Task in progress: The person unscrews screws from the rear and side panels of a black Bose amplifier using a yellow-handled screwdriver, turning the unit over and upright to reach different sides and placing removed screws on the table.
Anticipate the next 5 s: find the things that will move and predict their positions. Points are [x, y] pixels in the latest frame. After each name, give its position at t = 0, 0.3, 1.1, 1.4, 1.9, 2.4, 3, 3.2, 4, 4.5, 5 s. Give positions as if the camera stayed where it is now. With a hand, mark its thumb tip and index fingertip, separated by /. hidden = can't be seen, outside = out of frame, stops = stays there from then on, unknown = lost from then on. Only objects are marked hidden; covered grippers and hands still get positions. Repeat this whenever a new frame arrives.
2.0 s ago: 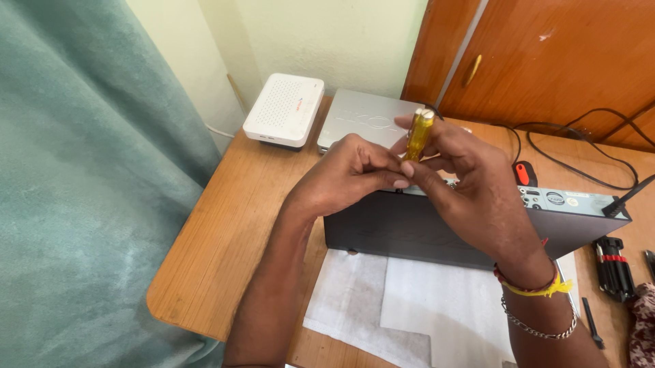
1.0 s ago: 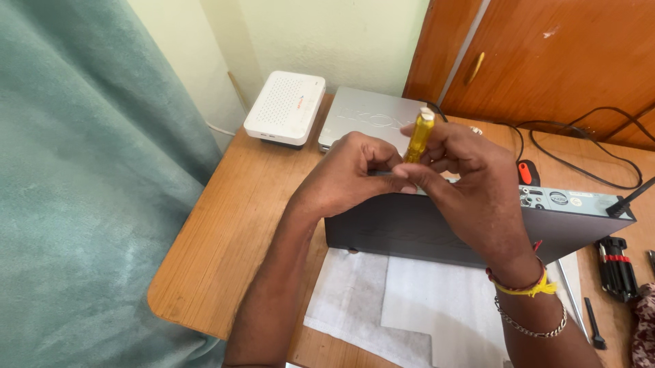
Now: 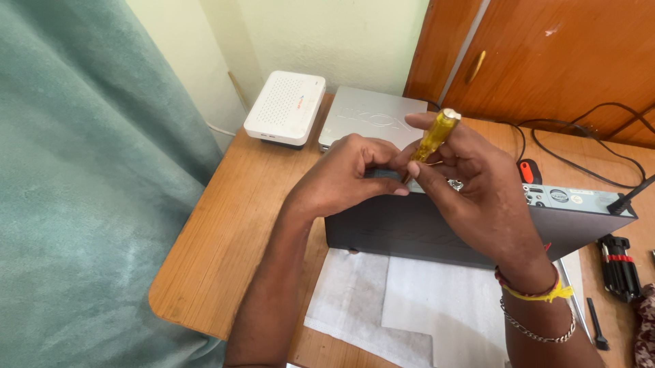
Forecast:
yellow-handled screwdriver: [427, 147] [460, 136] [428, 194] [417, 191] [421, 187] [417, 185] [413, 191] [412, 196] [417, 195] stops
left hand: [406, 193]/[409, 181] [400, 196]/[406, 190] [400, 158]/[393, 173] [399, 155]/[399, 170] [386, 146]/[386, 166] [388, 147]/[385, 169] [389, 150]/[386, 170] [391, 150]/[386, 170] [388, 151]/[385, 171] [389, 150]/[387, 168] [390, 153]/[385, 174]
right hand: [413, 168]/[413, 123] [434, 153]/[441, 110] [412, 201]/[410, 177] [408, 197]/[402, 181] [404, 198]/[403, 179] [415, 187]/[406, 182] [420, 190]/[403, 185] [423, 194]/[400, 190] [420, 198]/[395, 185] [416, 202]/[398, 182] [422, 197]/[405, 187]

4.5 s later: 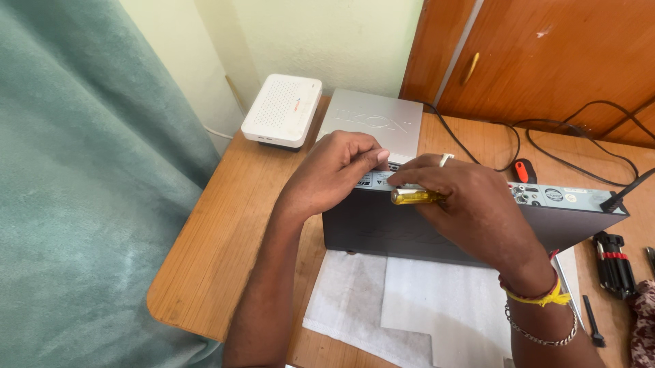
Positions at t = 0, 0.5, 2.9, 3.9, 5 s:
black Bose amplifier: [458, 220] [458, 222] [440, 216] [436, 221] [437, 225]
yellow-handled screwdriver: [420, 196] [416, 194] [525, 219] [322, 137] [313, 154]
left hand: [386, 152]/[384, 170] [387, 155]/[382, 175] [315, 204]/[339, 177] [310, 192]/[343, 181] [310, 190]/[332, 177]
right hand: [413, 203]/[395, 183] [418, 197]/[402, 188] [503, 214]/[498, 197] [320, 152]/[320, 86] [310, 173]/[297, 116]

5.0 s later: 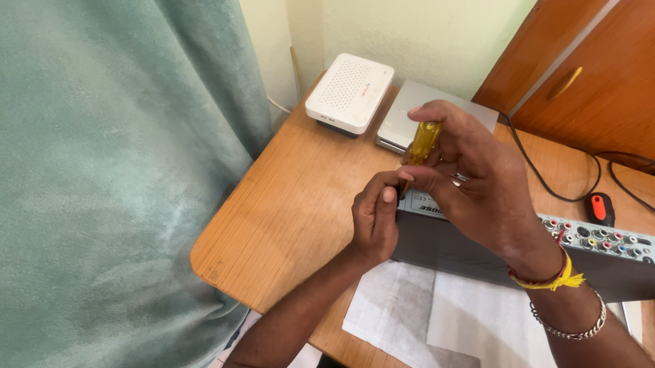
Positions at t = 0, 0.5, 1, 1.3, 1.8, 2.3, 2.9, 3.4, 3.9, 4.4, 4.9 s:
right hand: [407, 173]/[415, 111] [405, 173]/[410, 120] [410, 163]/[416, 89] [422, 158]/[414, 84] [402, 172]/[407, 105] [402, 165]/[391, 109] [406, 157]/[402, 98] [409, 156]/[407, 103] [410, 159]/[403, 93] [398, 165]/[403, 100] [399, 159]/[402, 88]

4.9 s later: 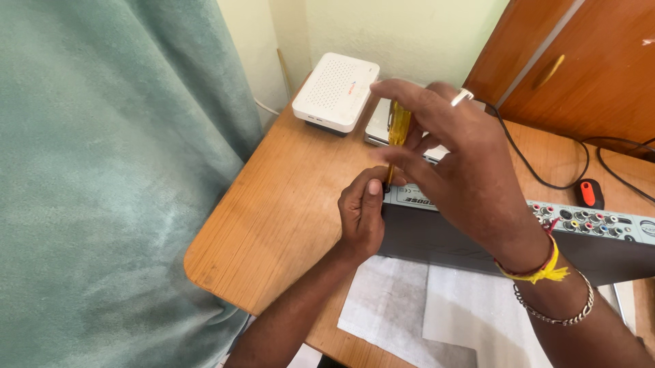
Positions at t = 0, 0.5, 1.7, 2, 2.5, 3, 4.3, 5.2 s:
yellow-handled screwdriver: [396, 139] [398, 136] [397, 140] [401, 147] [401, 145] [416, 143] [414, 179] outside
left hand: [372, 180]/[397, 180] [370, 185]/[397, 181] [371, 185]/[386, 181] [371, 182]/[385, 178] [372, 183]/[387, 180] [373, 183]/[388, 183] [365, 187]/[378, 153] [428, 221]/[395, 160]
right hand: [379, 153]/[376, 79] [387, 150]/[397, 70] [384, 159]/[385, 80] [384, 163]/[378, 87] [387, 164]/[384, 83] [405, 159]/[402, 74] [395, 194]/[389, 177] [623, 291]/[620, 276]

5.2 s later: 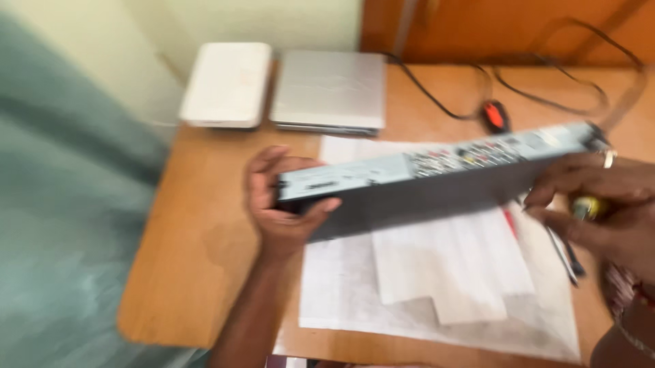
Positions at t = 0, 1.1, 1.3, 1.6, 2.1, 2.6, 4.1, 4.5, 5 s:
black Bose amplifier: [430, 186] [389, 200] [406, 191] [415, 182] [475, 127] [415, 189] [343, 227] [355, 223] [355, 223]
yellow-handled screwdriver: [585, 208] [587, 201] [535, 205] [523, 198] outside [566, 192] [450, 245] [454, 250] [521, 270]
white foam sheet: [448, 254] [448, 254] [448, 254] [448, 254] [448, 254] [448, 254] [448, 254] [467, 247] [452, 251]
left hand: [337, 202]/[283, 148] [303, 220]/[291, 170] [302, 214]/[287, 167] [302, 203]/[287, 159] [315, 179]/[304, 146] [293, 139]/[304, 144] [462, 272]/[455, 239] [501, 246]/[436, 225] [481, 252]/[427, 219]
right hand: [532, 210]/[527, 196] [546, 207]/[554, 183] [505, 213]/[516, 178] [495, 201]/[502, 180] [609, 133]/[629, 110] [527, 202]/[522, 176] [431, 247]/[425, 262] [439, 267]/[424, 256] [516, 244]/[496, 267]

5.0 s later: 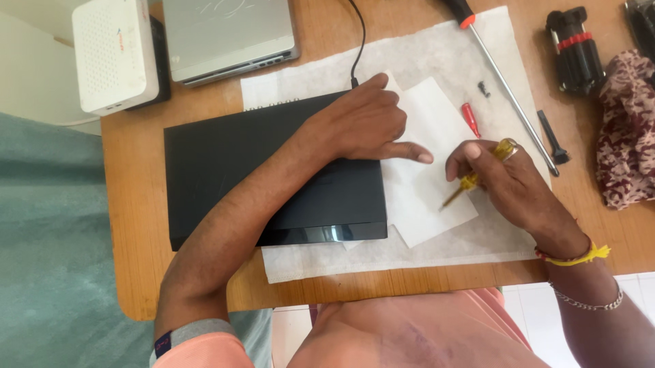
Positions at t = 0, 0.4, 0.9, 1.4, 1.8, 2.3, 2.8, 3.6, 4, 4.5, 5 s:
yellow-handled screwdriver: [476, 176] [448, 195] [435, 199] [434, 204] [433, 208] stops
white foam sheet: [411, 166] [424, 158] stops
left hand: [426, 168]/[366, 143] [396, 209]/[393, 161] [385, 225]/[378, 196] [381, 236]/[375, 202] [381, 232]/[369, 213] [382, 233]/[370, 215] [382, 235]/[370, 215] [382, 234]/[374, 214] stops
right hand: [466, 148]/[450, 178] [451, 204]/[445, 192] [438, 211]/[427, 194] [436, 214]/[427, 195] [438, 220]/[428, 201] [435, 220]/[423, 201] [435, 220]/[423, 204] [431, 215]/[424, 203] [440, 216]/[421, 198] [431, 211]/[424, 198] [429, 213]/[423, 195]

